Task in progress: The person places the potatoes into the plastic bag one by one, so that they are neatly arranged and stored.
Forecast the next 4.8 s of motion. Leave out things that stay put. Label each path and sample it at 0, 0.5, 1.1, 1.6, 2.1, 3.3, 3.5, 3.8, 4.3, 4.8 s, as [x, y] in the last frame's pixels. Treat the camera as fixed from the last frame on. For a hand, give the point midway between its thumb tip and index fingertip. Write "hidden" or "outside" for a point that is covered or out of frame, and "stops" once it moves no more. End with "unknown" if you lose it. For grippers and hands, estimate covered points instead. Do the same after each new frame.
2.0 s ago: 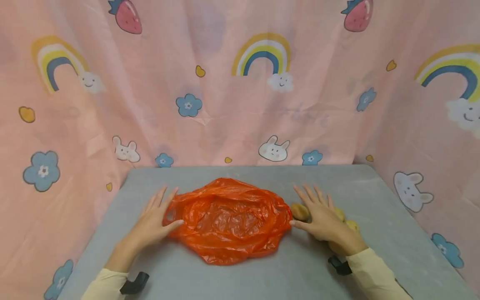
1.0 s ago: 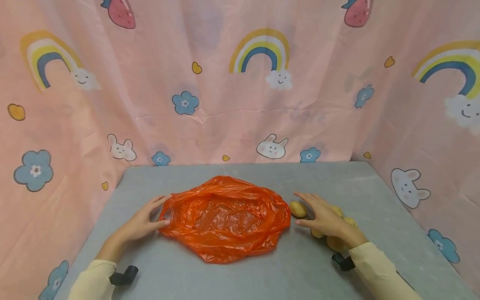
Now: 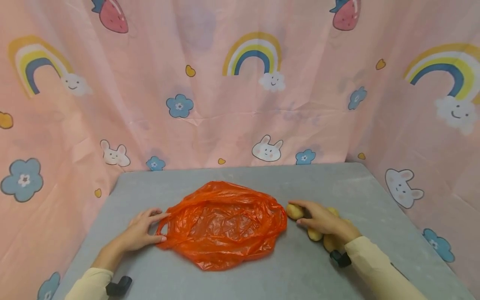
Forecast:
small yellow potato: [295, 212] [295, 212] [291, 196] [271, 190] [255, 185] [208, 203] [202, 208] [195, 208] [186, 213] [187, 220]
right hand: [298, 210] [298, 211] [294, 196] [275, 190] [258, 185] [213, 203] [207, 208] [200, 209] [192, 213] [193, 219]

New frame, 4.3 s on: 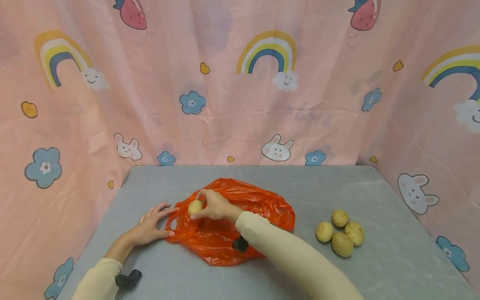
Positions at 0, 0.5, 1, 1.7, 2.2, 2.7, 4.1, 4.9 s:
right hand: [201, 209] [202, 215] [203, 209] [218, 202] [236, 205] [255, 208] [305, 210] [321, 215]

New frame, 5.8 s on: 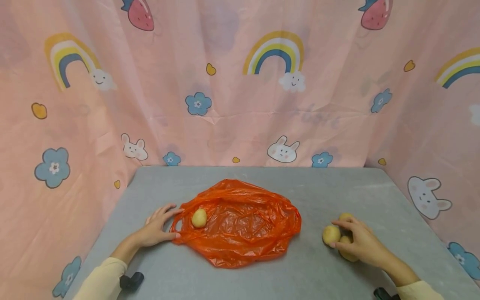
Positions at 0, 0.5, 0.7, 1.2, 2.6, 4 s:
small yellow potato: [331, 235] [331, 235] [331, 235] [330, 229] [286, 208] [247, 192]
right hand: [335, 233] [334, 234] [333, 235] [331, 229] [290, 208] [250, 193]

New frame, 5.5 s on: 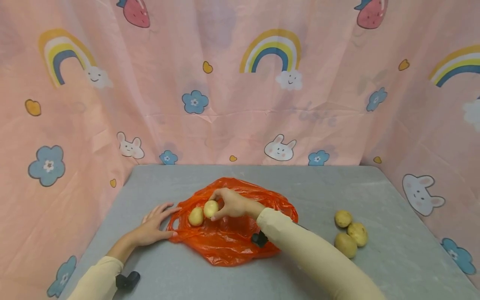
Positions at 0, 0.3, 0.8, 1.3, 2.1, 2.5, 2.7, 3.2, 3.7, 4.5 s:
right hand: [217, 210] [216, 213] [217, 216] [216, 217] [222, 215] [232, 213] [237, 212] [249, 209] [264, 202] [288, 205]

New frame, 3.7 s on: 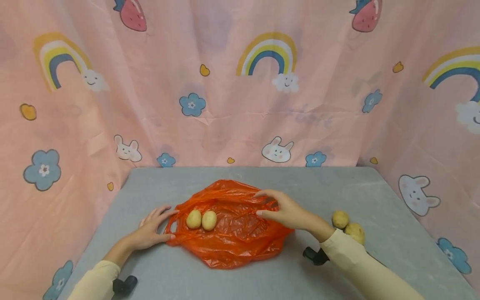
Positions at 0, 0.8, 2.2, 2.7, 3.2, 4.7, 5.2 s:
right hand: [261, 204] [286, 206] [327, 205] [337, 204] [345, 211] [341, 217] [342, 216]

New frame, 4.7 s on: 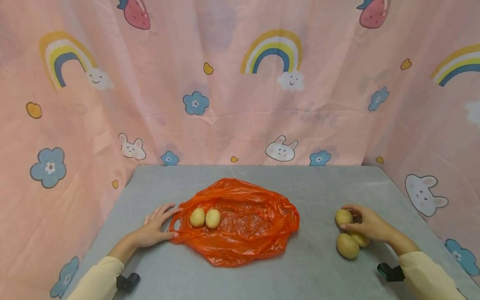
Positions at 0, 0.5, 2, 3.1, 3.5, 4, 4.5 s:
small yellow potato: [343, 218] [343, 218] [319, 202] [293, 198] [283, 196] [266, 193] [250, 194]
right hand: [346, 217] [346, 216] [322, 200] [296, 197] [286, 195] [270, 192] [254, 194]

